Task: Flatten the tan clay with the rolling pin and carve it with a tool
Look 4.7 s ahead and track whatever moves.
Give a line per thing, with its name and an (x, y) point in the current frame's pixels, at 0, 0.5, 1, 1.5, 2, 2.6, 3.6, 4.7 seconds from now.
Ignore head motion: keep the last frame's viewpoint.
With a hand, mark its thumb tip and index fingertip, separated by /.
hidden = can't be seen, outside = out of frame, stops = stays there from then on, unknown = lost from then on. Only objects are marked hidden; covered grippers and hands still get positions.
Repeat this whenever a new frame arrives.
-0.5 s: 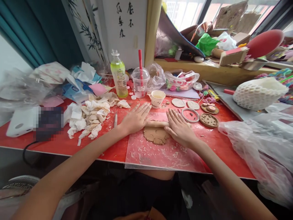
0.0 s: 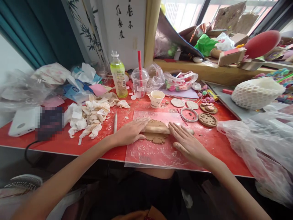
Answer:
wooden rolling pin: (158, 130) (157, 123) (157, 123) (157, 124) (157, 124) (157, 124) (157, 124) (162, 78)
left hand: (146, 136)/(150, 121) (146, 119)/(151, 112) (144, 117)/(148, 111) (147, 120)/(150, 114) (147, 123)/(152, 113) (148, 130)/(152, 113) (151, 131)/(151, 112) (132, 102)/(130, 92)
right hand: (172, 143)/(169, 125) (166, 123)/(167, 111) (167, 123)/(167, 112) (167, 124)/(166, 113) (167, 124)/(166, 113) (167, 123)/(166, 113) (167, 124)/(165, 115) (144, 106)/(153, 115)

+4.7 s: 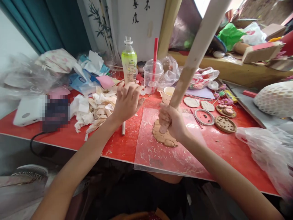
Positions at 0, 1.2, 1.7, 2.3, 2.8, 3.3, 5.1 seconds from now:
wooden rolling pin: (188, 72) (190, 81) (177, 81) (163, 82) (196, 86) (201, 106) (169, 99)
left hand: (145, 99)/(142, 87) (140, 94)/(137, 81) (138, 94)/(137, 82) (139, 95)/(138, 83) (140, 96)/(138, 84) (143, 98)/(141, 88) (141, 99)/(140, 89)
right hand: (161, 104)/(168, 115) (157, 116)/(166, 120) (150, 119)/(159, 123) (147, 124)/(155, 125) (163, 121)/(171, 126) (155, 129)/(162, 133) (162, 144)/(167, 143)

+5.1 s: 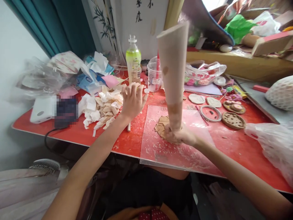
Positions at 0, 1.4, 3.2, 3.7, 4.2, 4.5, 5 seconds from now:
wooden rolling pin: (174, 95) (187, 81) (188, 86) (190, 86) (198, 84) (200, 85) (224, 93)
right hand: (168, 139)/(173, 138) (171, 115)/(179, 117) (174, 116)/(180, 118) (174, 116)/(181, 119) (177, 113)/(183, 114) (174, 111)/(180, 116) (170, 119)/(178, 118)

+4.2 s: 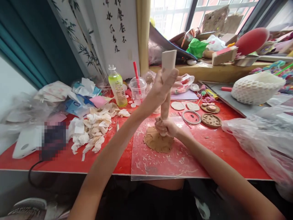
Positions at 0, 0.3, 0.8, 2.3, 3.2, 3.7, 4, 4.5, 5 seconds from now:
wooden rolling pin: (166, 99) (167, 101) (183, 106) (165, 92) (151, 95) (158, 113) (154, 140) (148, 100) (161, 91)
left hand: (175, 63)/(183, 72) (160, 57)/(191, 84) (181, 64)/(202, 106) unknown
right hand: (158, 124)/(164, 124) (155, 122)/(162, 125) (154, 130)/(161, 129) (162, 109)/(155, 121) (171, 105)/(164, 114) (164, 111)/(163, 116) (164, 112)/(162, 116) (163, 112)/(162, 117) (166, 108)/(157, 111)

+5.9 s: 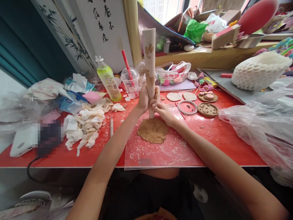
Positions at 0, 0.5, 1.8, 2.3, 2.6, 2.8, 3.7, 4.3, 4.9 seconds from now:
wooden rolling pin: (151, 81) (149, 80) (151, 84) (146, 81) (145, 83) (145, 80) (143, 78) (110, 128) (128, 159)
left hand: (150, 76)/(156, 96) (148, 77)/(153, 96) (148, 82)/(153, 98) (145, 79)/(150, 94) (145, 81)/(149, 94) (142, 79)/(149, 97) (143, 79)/(148, 96) (129, 107)/(131, 129) (144, 154)/(145, 141)
right hand: (151, 106)/(151, 110) (151, 107)/(152, 111) (149, 109)/(149, 113) (148, 106)/(149, 114) (147, 110)/(149, 115) (147, 110)/(148, 115) (151, 106)/(147, 112) (148, 112)/(142, 118) (149, 117)/(142, 124)

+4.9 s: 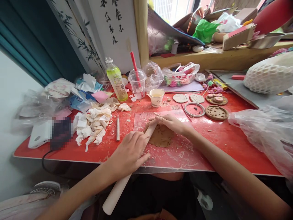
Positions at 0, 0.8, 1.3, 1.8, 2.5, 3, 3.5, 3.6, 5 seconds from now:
wooden rolling pin: (134, 158) (126, 153) (129, 154) (123, 153) (123, 156) (121, 147) (123, 155) (120, 153) (120, 151)
left hand: (150, 154)/(151, 141) (127, 158)/(133, 144) (123, 163)/(134, 153) (125, 154)/(130, 141) (124, 155)/(129, 141) (119, 152)/(129, 138) (118, 159)/(125, 147) (115, 160)/(123, 152) (109, 166)/(117, 159)
right hand: (156, 117)/(148, 124) (163, 108)/(154, 113) (159, 112)/(152, 118) stops

